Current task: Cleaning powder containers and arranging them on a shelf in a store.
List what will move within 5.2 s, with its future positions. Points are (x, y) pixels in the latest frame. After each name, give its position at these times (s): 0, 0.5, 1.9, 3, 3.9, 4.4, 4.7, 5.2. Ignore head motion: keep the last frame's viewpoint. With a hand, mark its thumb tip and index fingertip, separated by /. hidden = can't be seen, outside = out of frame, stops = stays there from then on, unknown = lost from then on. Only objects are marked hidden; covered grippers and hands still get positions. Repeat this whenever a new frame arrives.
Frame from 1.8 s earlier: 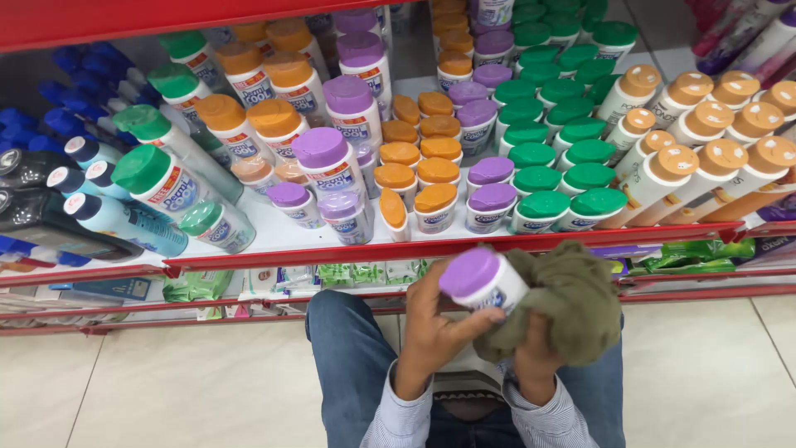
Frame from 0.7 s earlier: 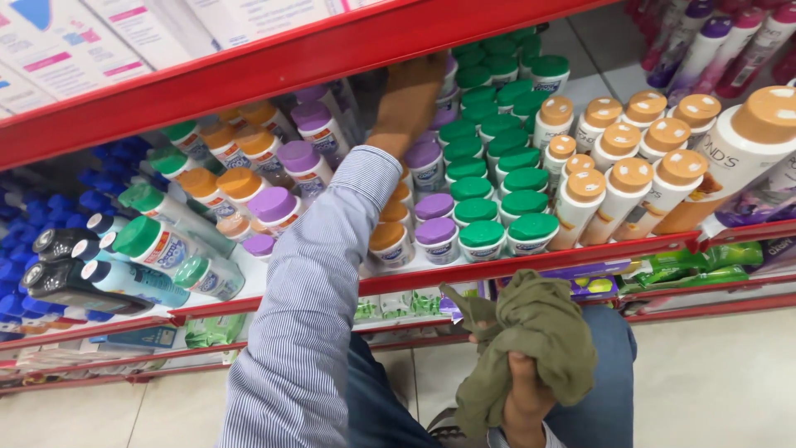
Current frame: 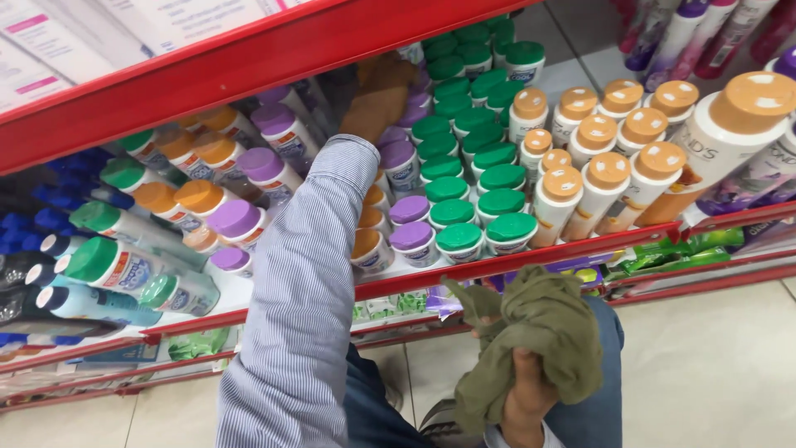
olive green cloth: (537, 342) (523, 302) (494, 317) (517, 336) (541, 327) (536, 310) (523, 295) (513, 295)
small white powder container with purple cap: (414, 68) (397, 110) stops
small white powder container with purple cap: (414, 243) (414, 243) (432, 326) (441, 326) (370, 268) (406, 259) (392, 265) (392, 265)
left hand: (409, 86)/(414, 77) (403, 201)/(399, 166) (436, 345)/(403, 322) (413, 340)/(437, 303) (390, 284)/(367, 242) (407, 275)/(405, 234) (387, 263)/(396, 229) (402, 222)/(399, 197)
right hand: (520, 343)/(532, 324) (505, 295)/(529, 275) (485, 329)/(483, 302) (470, 341)/(483, 310) (533, 328)/(540, 299) (528, 321)/(537, 288) (519, 309)/(538, 282) (511, 312)/(527, 281)

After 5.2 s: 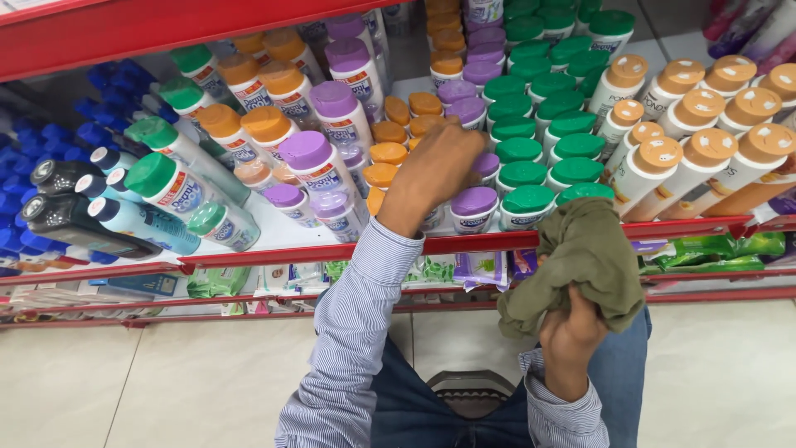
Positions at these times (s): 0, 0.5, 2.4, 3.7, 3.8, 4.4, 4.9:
olive green cloth: (578, 264) (566, 257) hidden (536, 296) (533, 297) (598, 300) (571, 277)
small white powder container with purple cap: (483, 167) (459, 189) (441, 261) (478, 275) (471, 283) (479, 159) (482, 171)
left hand: (474, 176)/(477, 149) (463, 205)/(448, 168) (481, 294)/(459, 250) (457, 280)/(465, 235) (481, 315)/(460, 237) (486, 173)/(474, 126) (491, 179)/(487, 143)
right hand: (575, 280)/(596, 252) (562, 266)/(579, 242) (463, 361)/(461, 320) (513, 299)/(526, 275) (506, 304)/(510, 287) (606, 298)/(639, 274) (558, 284)/(574, 259)

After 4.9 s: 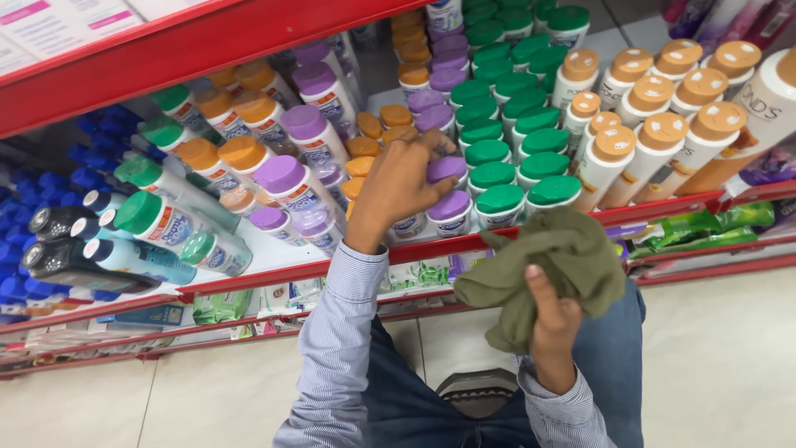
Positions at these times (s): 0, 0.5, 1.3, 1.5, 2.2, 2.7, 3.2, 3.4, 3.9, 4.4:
olive green cloth: (547, 268) (531, 250) (558, 259) (608, 267) (669, 313) outside outside outside outside outside
small white powder container with purple cap: (446, 173) (468, 178) stops
small white powder container with purple cap: (435, 122) (447, 121) (484, 113) (522, 194) (614, 277) (755, 307) (729, 360) (753, 377) outside (752, 320)
left hand: (456, 180)/(448, 146) (443, 119)/(440, 92) (484, 135)/(475, 93) (521, 212)/(511, 165) (604, 304)/(593, 243) (741, 333)/(751, 265) (709, 341)/(695, 311) (722, 330)/(716, 328) outside (725, 331)/(704, 286)
right hand: (535, 276)/(549, 250) (510, 269)/(519, 254) (547, 275)/(574, 250) (589, 279)/(628, 253) (631, 335)/(680, 323) (791, 378)/outside outside outside outside outside

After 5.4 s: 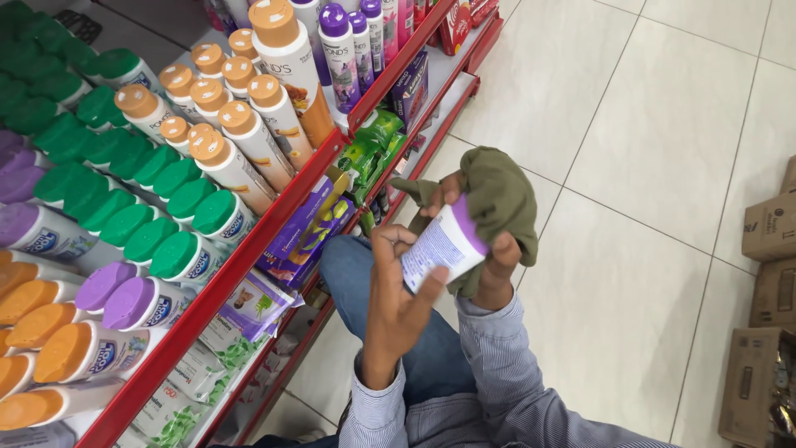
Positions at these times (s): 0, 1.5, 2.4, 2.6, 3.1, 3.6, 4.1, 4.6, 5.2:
olive green cloth: (495, 205) (533, 198) (441, 218) (355, 221) (268, 261) (276, 256) (272, 253) (243, 270) (256, 256)
small white powder container with purple cap: (444, 246) (485, 216) (382, 276) (316, 281) (46, 304) (108, 254) (132, 265) (144, 271) (144, 271)
small white powder container with purple cap: (35, 231) (35, 231) (35, 231) (35, 231) (35, 231) (35, 231) (35, 231) (35, 231) (67, 227)
left hand: (442, 267)/(414, 237) (474, 256)/(465, 213) (412, 283)/(301, 266) (310, 292)/(228, 305) (9, 335)/outside (87, 270)/(9, 255) (106, 278)/(71, 262) (32, 273)/(27, 246) (74, 241)/(27, 218)
right hand: (502, 240)/(458, 176) (513, 245)/(508, 203) (465, 253)/(443, 216) (385, 232)/(347, 203) (297, 239)/(263, 216) (295, 237)/(266, 216) (288, 233)/(262, 213) (257, 251)/(238, 227) (273, 240)/(255, 216)

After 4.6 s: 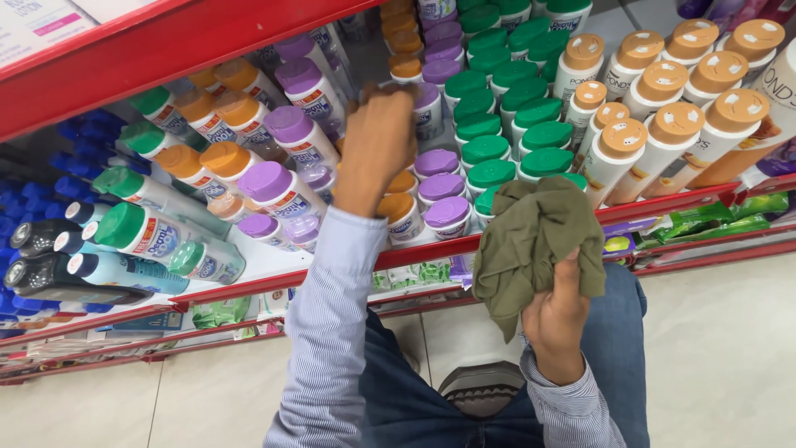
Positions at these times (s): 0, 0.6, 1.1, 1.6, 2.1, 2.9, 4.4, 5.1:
olive green cloth: (537, 246) (557, 245) (560, 252) (538, 273) (592, 248) (634, 248) (555, 274) (549, 274)
small white powder container with purple cap: (427, 108) (434, 102) (437, 114) (475, 270) (524, 257) (563, 249) (468, 267) (481, 284)
left hand: (403, 122)/(415, 102) (425, 111)/(419, 75) (436, 139)/(425, 98) (469, 275)/(431, 241) (506, 316)/(463, 232) (478, 301)/(486, 249) (464, 290)/(467, 269) (458, 291)/(467, 264)
right hand: (571, 248)/(564, 208) (593, 251)/(586, 211) (597, 264)/(591, 217) (568, 296)/(545, 234) (549, 266)/(563, 222) (604, 262)/(586, 225) (521, 284)/(538, 251) (550, 289)/(546, 255)

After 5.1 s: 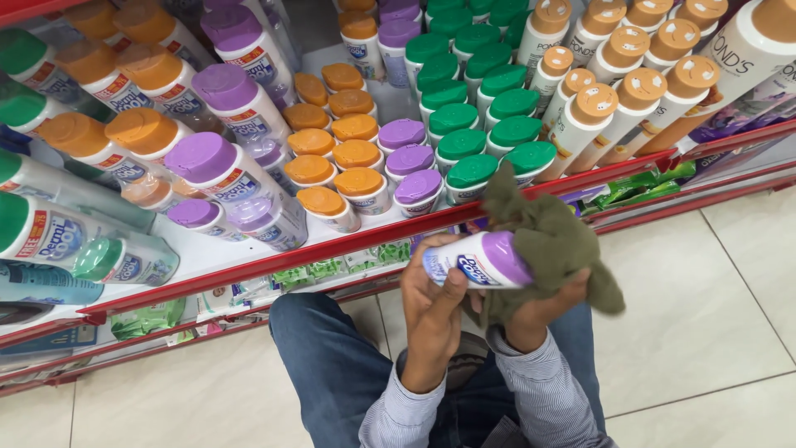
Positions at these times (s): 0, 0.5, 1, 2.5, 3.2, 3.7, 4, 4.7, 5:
olive green cloth: (550, 246) (552, 257) (546, 269) (535, 243) (542, 239) (542, 235) (546, 231) (560, 231) (559, 237)
small white powder container with purple cap: (476, 261) (456, 261) (447, 254) (413, 265) (407, 68) (400, 101) (408, 98) stops
small white powder container with purple cap: (398, 46) (398, 46) (398, 46) (398, 46) (398, 46) (398, 46) (398, 46) (417, 16) (451, 60)
left hand: (458, 272)/(459, 242) (466, 278)/(440, 253) (453, 273)/(428, 241) (432, 285)/(391, 243) (395, 92)/(406, 34) (399, 102)/(410, 80) (389, 36)/(407, 7) (397, 47)/outside (404, 107)/(429, 32)
right hand: (554, 262)/(543, 226) (552, 279)/(529, 220) (531, 290)/(528, 239) (595, 211)/(536, 183) (609, 213)/(560, 178) (606, 209)/(558, 174) (612, 208)/(567, 172) (630, 209)/(576, 171) (635, 216)/(583, 168)

